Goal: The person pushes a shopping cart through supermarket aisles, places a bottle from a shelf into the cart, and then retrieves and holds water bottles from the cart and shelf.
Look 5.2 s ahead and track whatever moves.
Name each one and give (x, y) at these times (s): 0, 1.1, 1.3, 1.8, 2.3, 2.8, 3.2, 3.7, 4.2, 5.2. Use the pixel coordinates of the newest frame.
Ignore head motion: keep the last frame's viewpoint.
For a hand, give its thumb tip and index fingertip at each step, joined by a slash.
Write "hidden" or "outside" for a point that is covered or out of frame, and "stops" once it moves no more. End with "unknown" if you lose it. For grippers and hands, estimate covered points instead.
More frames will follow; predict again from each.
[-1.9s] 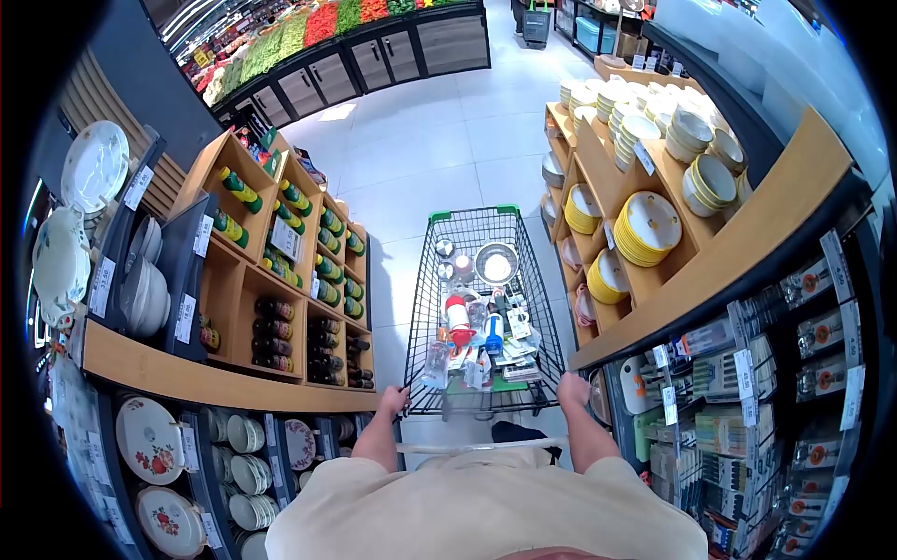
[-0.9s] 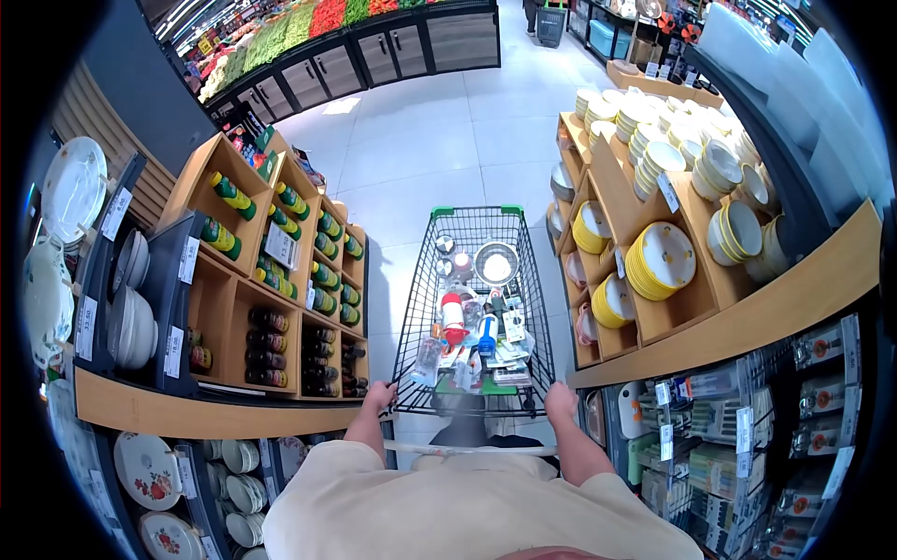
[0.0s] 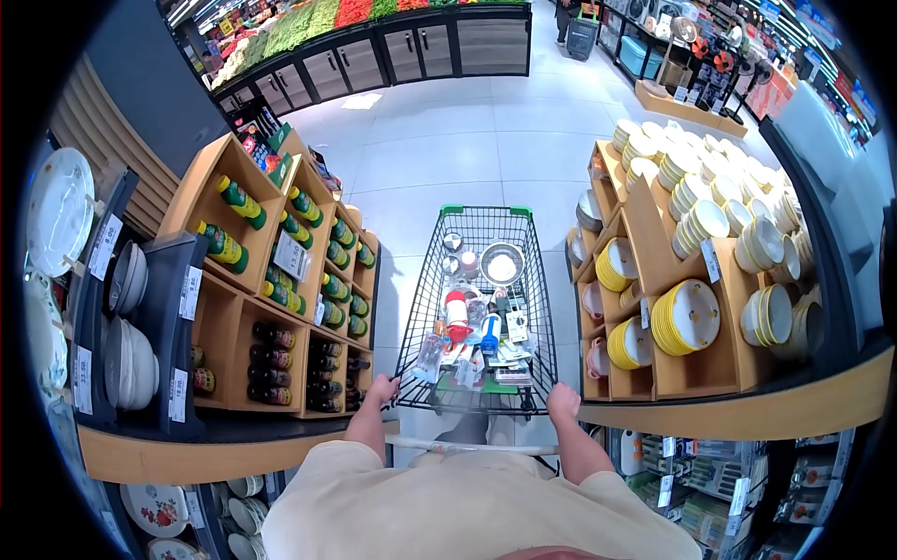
wire shopping cart with green corners: (481, 309) (464, 287) (464, 283) (465, 272) (471, 258) (477, 251) (478, 248) (473, 247) (468, 247) (441, 251)
left hand: (399, 378)/(397, 386) (395, 367)/(394, 374) (394, 363)/(394, 369) (397, 348)/(396, 357) (399, 330)/(397, 340) (400, 315)/(400, 324) (398, 315)/(397, 322) (395, 318)/(395, 325) (393, 321)/(394, 328) (384, 337)/(387, 345)
right hand: (558, 392)/(558, 393) (553, 361)/(552, 362) (552, 354)/(552, 356) (550, 340)/(552, 346) (554, 329)/(553, 332) (552, 324)/(551, 326) (552, 321)/(550, 323) (549, 316)/(547, 319) (546, 312)/(544, 316) (533, 299)/(532, 304)

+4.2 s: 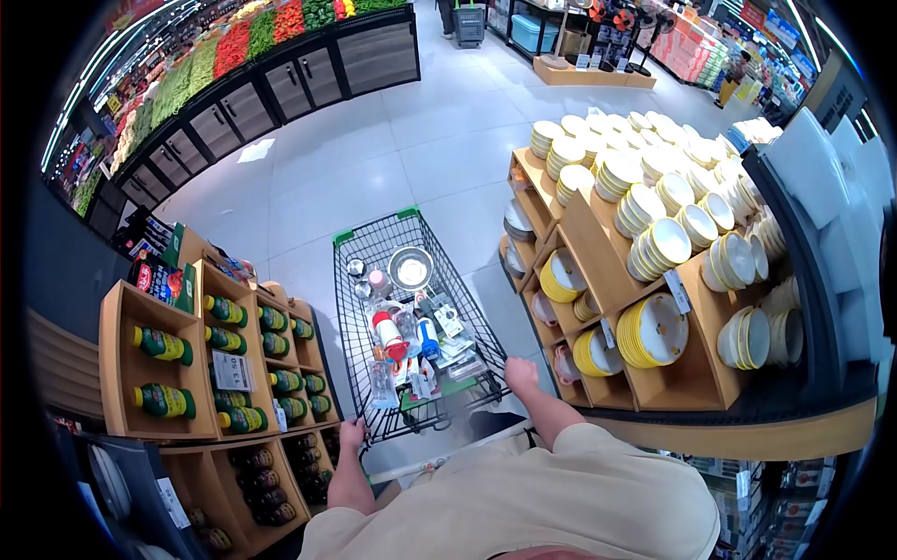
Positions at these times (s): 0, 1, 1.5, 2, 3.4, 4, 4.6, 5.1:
wire shopping cart with green corners: (409, 321) (383, 333) (369, 342) (359, 349) (357, 356) (359, 355) stops
left hand: (361, 418)/(364, 423) (360, 436)/(364, 441) (359, 445)/(365, 450) (360, 455)/(366, 458) (356, 457)/(362, 462) (355, 456)/(361, 461) stops
right hand: (512, 367)/(511, 370) (495, 359)/(495, 362) (484, 355)/(485, 359) (473, 353)/(473, 354) (473, 361)/(473, 361) stops

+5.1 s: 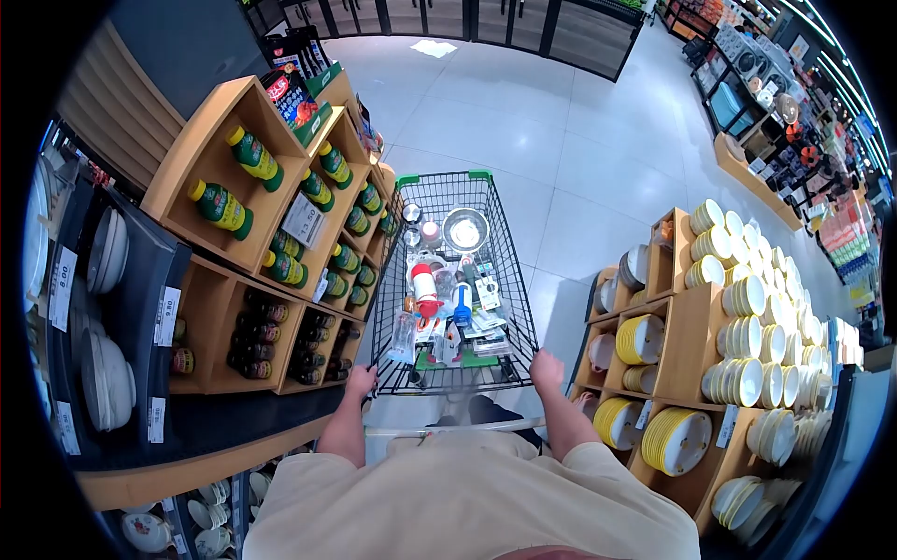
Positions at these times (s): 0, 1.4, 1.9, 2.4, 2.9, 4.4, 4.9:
wire shopping cart with green corners: (448, 283) (442, 274) (443, 273) (445, 276) (449, 284) (479, 301) (489, 300)
left hand: (375, 367)/(375, 374) (371, 358)/(372, 365) (372, 356)/(372, 362) (373, 355)/(374, 362) (378, 364)/(378, 370) (393, 360)/(391, 368) (398, 357)/(396, 365)
right hand: (541, 360)/(540, 361) (536, 347)/(536, 348) (534, 343)/(536, 348) (539, 345)/(539, 347) (541, 354)/(543, 359) (555, 384)/(556, 390) (560, 385)/(561, 391)

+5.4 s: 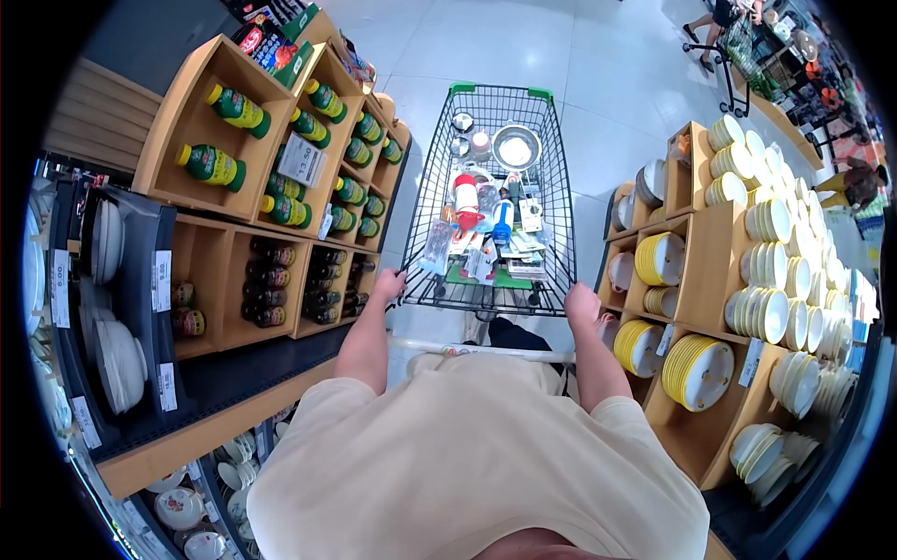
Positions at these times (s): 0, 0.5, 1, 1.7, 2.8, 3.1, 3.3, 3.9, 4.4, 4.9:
wire shopping cart with green corners: (492, 200) (490, 189) (481, 175) (463, 142) (455, 131) stops
green bottle with yellow cap: (240, 111) (240, 111) (240, 111) (240, 111) (240, 111) (240, 111) (241, 112) (247, 108) (338, 78) (463, 80)
left hand: (404, 272)/(403, 282) (407, 263)/(406, 272) (393, 244)/(393, 252) (365, 187)/(365, 195) (339, 125)/(340, 129) (242, 86)/(207, 102) (236, 86)/(206, 100) (251, 89)/(226, 94) (339, 64)/(320, 51) (473, 66)/(462, 63)
right hand: (577, 292)/(575, 296) (579, 276)/(575, 278) (566, 251)/(565, 252) (524, 203)/(524, 206) (510, 170)/(514, 172) (513, 170)/(518, 174) (516, 172)/(519, 175) (520, 178)/(521, 180) (519, 186)/(522, 184) (517, 185)/(525, 179)

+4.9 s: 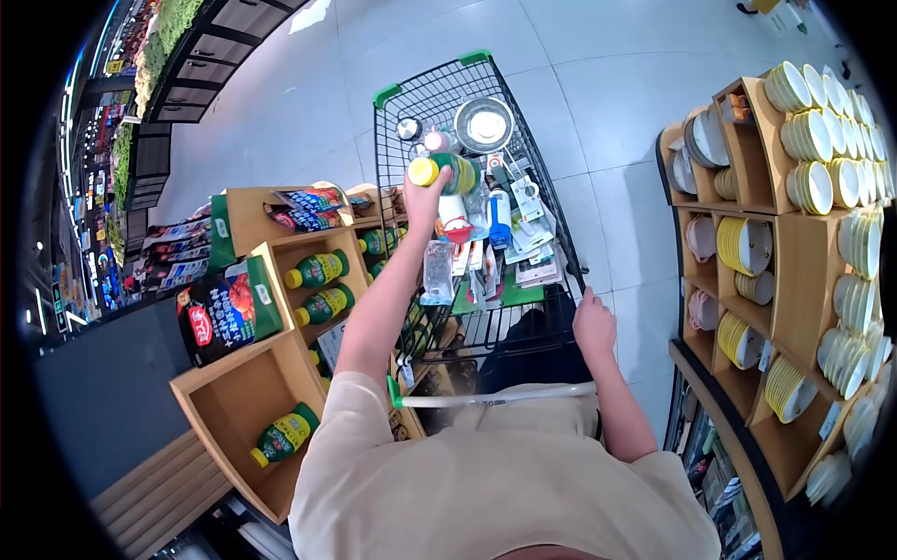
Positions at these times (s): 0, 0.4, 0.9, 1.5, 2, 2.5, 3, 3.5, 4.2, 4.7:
green bottle with yellow cap: (443, 174) (465, 122) (471, 121) stops
green bottle with yellow cap: (286, 434) (286, 434) (286, 434) (286, 434) (286, 434) (286, 434) (286, 435) (327, 428) (502, 337) (486, 279)
left hand: (449, 170)/(429, 166) (477, 116)/(455, 111) (480, 120)/(456, 110) (478, 149)/(442, 136) (379, 308)/(373, 297) (298, 454)/(285, 460) (271, 445)/(265, 457) (324, 452)/(296, 450) (489, 402)/(466, 355) (475, 306)/(447, 289)
right hand: (586, 307)/(591, 292) (585, 303)/(592, 288) (585, 301)/(590, 286) (586, 305)/(591, 290) (587, 307)/(589, 296) (568, 308)/(565, 282) (450, 361)/(431, 335) (449, 375)/(446, 349) (539, 315)/(519, 319) (532, 272)/(530, 269)

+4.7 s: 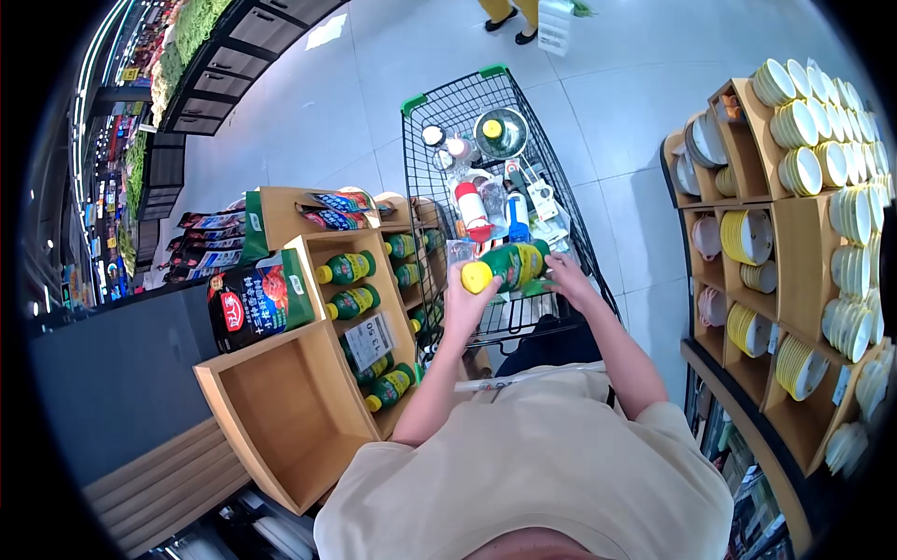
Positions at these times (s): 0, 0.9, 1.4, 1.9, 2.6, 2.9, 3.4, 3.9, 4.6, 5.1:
wire shopping cart with green corners: (496, 204) (496, 204) (496, 204) (496, 204) (496, 204) (496, 204) (494, 204) (498, 208) (507, 224) (513, 229)
green bottle with yellow cap: (506, 267) (502, 155) (507, 135) (507, 136) (510, 139) stops
left hand: (499, 280)/(473, 267) (512, 153)/(489, 145) (519, 134)/(498, 123) (513, 133)/(494, 121) (515, 149)/(505, 122) (490, 211)/(470, 185) (428, 336)/(426, 335) (428, 338)/(432, 338) (444, 355)/(449, 356) (458, 364)/(461, 366)
right hand: (548, 257)/(546, 257) (575, 226)/(584, 200) (575, 223)/(584, 199) (575, 225)/(585, 200) (576, 224)/(585, 201) (575, 227)/(584, 201) (585, 270)/(594, 238) (610, 303)/(617, 293) (626, 311)/(628, 305) (639, 316)/(639, 310)

